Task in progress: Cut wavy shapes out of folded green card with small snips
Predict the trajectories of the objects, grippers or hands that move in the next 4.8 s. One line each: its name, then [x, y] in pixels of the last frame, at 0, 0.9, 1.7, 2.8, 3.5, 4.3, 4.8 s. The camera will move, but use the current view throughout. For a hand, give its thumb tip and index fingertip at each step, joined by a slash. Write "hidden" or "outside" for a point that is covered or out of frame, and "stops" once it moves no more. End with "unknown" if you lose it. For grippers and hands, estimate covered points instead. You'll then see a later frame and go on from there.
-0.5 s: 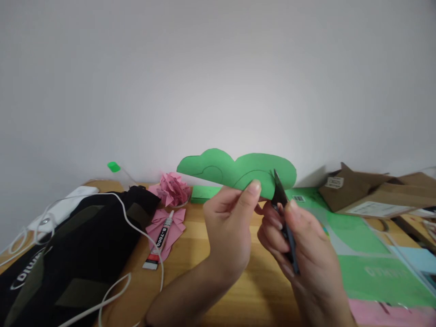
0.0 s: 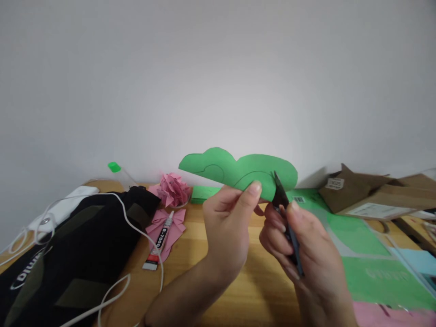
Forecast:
folded green card with wavy outline: [239, 171] [238, 170] [237, 169] [232, 164] [233, 165] [241, 166] [241, 166]
small black snips with blue handles: [287, 221] [292, 224] [294, 218] [300, 223] [299, 221] [301, 216] [302, 214]
left hand: [258, 183]/[262, 207] [260, 184]/[265, 213] [255, 181]/[258, 204] [246, 167]/[239, 192] [252, 172]/[248, 201] [259, 175]/[251, 203] [260, 175]/[257, 202]
right hand: [289, 201]/[283, 237] [292, 205]/[287, 244] [292, 196]/[279, 228] [293, 199]/[281, 234] [292, 199]/[281, 232] [292, 193]/[285, 226] [294, 191]/[284, 225]

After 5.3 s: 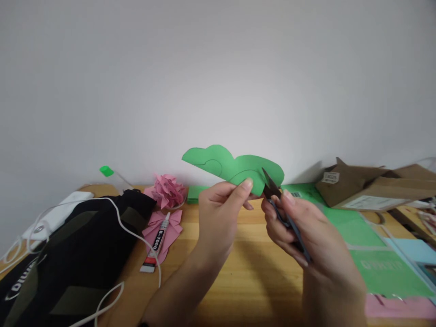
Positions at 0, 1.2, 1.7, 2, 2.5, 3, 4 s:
left hand: [251, 178]/[252, 201] [251, 179]/[248, 207] [250, 179]/[250, 205] [251, 180]/[249, 204] [250, 179]/[249, 204] [249, 181]/[247, 207] [252, 182]/[246, 212]
right hand: [277, 187]/[269, 218] [278, 187]/[274, 219] [277, 190]/[274, 221] [277, 189]/[274, 223] [277, 191]/[275, 223] [280, 192]/[274, 222] [279, 196]/[284, 233]

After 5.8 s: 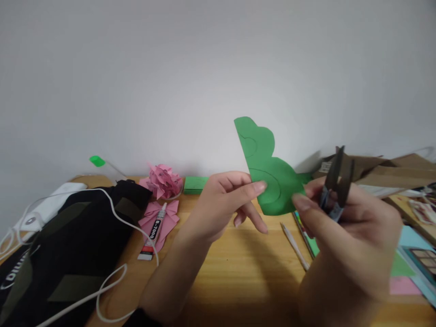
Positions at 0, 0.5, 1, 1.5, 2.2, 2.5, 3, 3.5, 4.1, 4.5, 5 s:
folded green card with wavy outline: [268, 169] [248, 155] [235, 146] [240, 149] [241, 150] [242, 149] [244, 147] [244, 148] [248, 148] [238, 152] [255, 163]
small black snips with blue handles: [314, 193] [301, 202] [288, 211] [286, 202] [279, 198] [279, 198] [282, 202] [289, 206] [285, 201] [308, 191] [313, 183]
left hand: [271, 182]/[252, 201] [258, 169]/[245, 190] [247, 162]/[243, 184] [250, 165]/[246, 185] [250, 165]/[248, 187] [249, 165]/[248, 187] [249, 166]/[248, 190] [249, 166]/[244, 189] [253, 169]/[246, 190] [247, 161]/[237, 186] [261, 172]/[251, 199]

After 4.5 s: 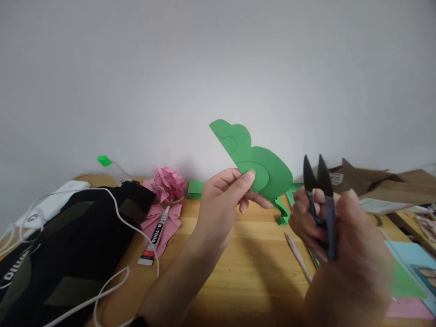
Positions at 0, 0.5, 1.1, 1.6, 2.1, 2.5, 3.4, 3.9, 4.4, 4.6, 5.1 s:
folded green card with wavy outline: [250, 160] [266, 172] [271, 176] [270, 174] [252, 157] [259, 160] [266, 162] [267, 161] [266, 162] [266, 162] [261, 162]
small black snips with blue handles: [322, 203] [325, 195] [332, 198] [331, 199] [314, 219] [304, 226] [302, 213] [301, 210] [299, 209] [298, 209] [300, 220]
left hand: [259, 170]/[247, 194] [273, 181]/[262, 209] [276, 183]/[263, 211] [278, 183]/[260, 209] [265, 173]/[254, 197] [269, 177]/[259, 202] [272, 184]/[263, 210] [272, 184]/[264, 209] [272, 184]/[262, 210] [272, 184]/[263, 210] [267, 177]/[257, 201]
right hand: [332, 188]/[300, 210] [291, 193]/[306, 217] [294, 195]/[302, 214] [292, 196]/[303, 217] [305, 218]/[295, 236] [306, 209]/[289, 239] [301, 192]/[292, 232] [301, 191]/[299, 236] [298, 191]/[301, 237] [296, 191]/[303, 238] [295, 196]/[279, 231]

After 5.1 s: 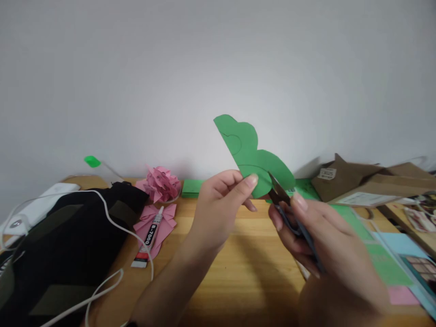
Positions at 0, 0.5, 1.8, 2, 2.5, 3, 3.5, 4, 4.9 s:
folded green card with wavy outline: [253, 158] [259, 162] [243, 158] [247, 161] [241, 166] [280, 177] [292, 202] [304, 181] [292, 173]
small black snips with blue handles: [292, 216] [294, 210] [320, 226] [319, 188] [312, 196] [363, 185] [392, 195] [412, 176] [370, 172]
left hand: [259, 174]/[249, 198] [262, 175]/[254, 198] [250, 169]/[239, 195] [254, 173]/[242, 199] [259, 179]/[252, 205] [302, 215]/[317, 206] [308, 220]/[282, 241] [316, 182]/[316, 216] [307, 187]/[306, 200]
right hand: [287, 192]/[272, 228] [291, 187]/[274, 219] [311, 200]/[294, 230] [292, 187]/[286, 192] [267, 187]/[280, 220] [304, 189]/[342, 216] [325, 211]/[387, 230] [342, 175]/[363, 193] [304, 177]/[322, 188]

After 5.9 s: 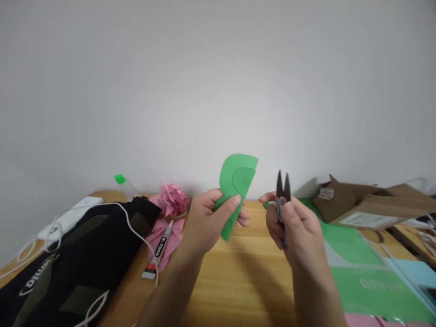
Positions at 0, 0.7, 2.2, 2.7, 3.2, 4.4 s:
folded green card with wavy outline: [234, 188] [242, 191] [246, 196] stops
small black snips with blue handles: [283, 203] [265, 218] [269, 223] [268, 224] [269, 224] [265, 221]
left hand: [245, 196]/[244, 213] [250, 200]/[249, 214] [256, 206]/[252, 220] [253, 208]/[252, 223] stops
right hand: [274, 199]/[260, 203] [261, 204]/[256, 225] [265, 211]/[259, 234] [265, 210]/[258, 234] [264, 210]/[264, 236] [264, 210]/[267, 240]

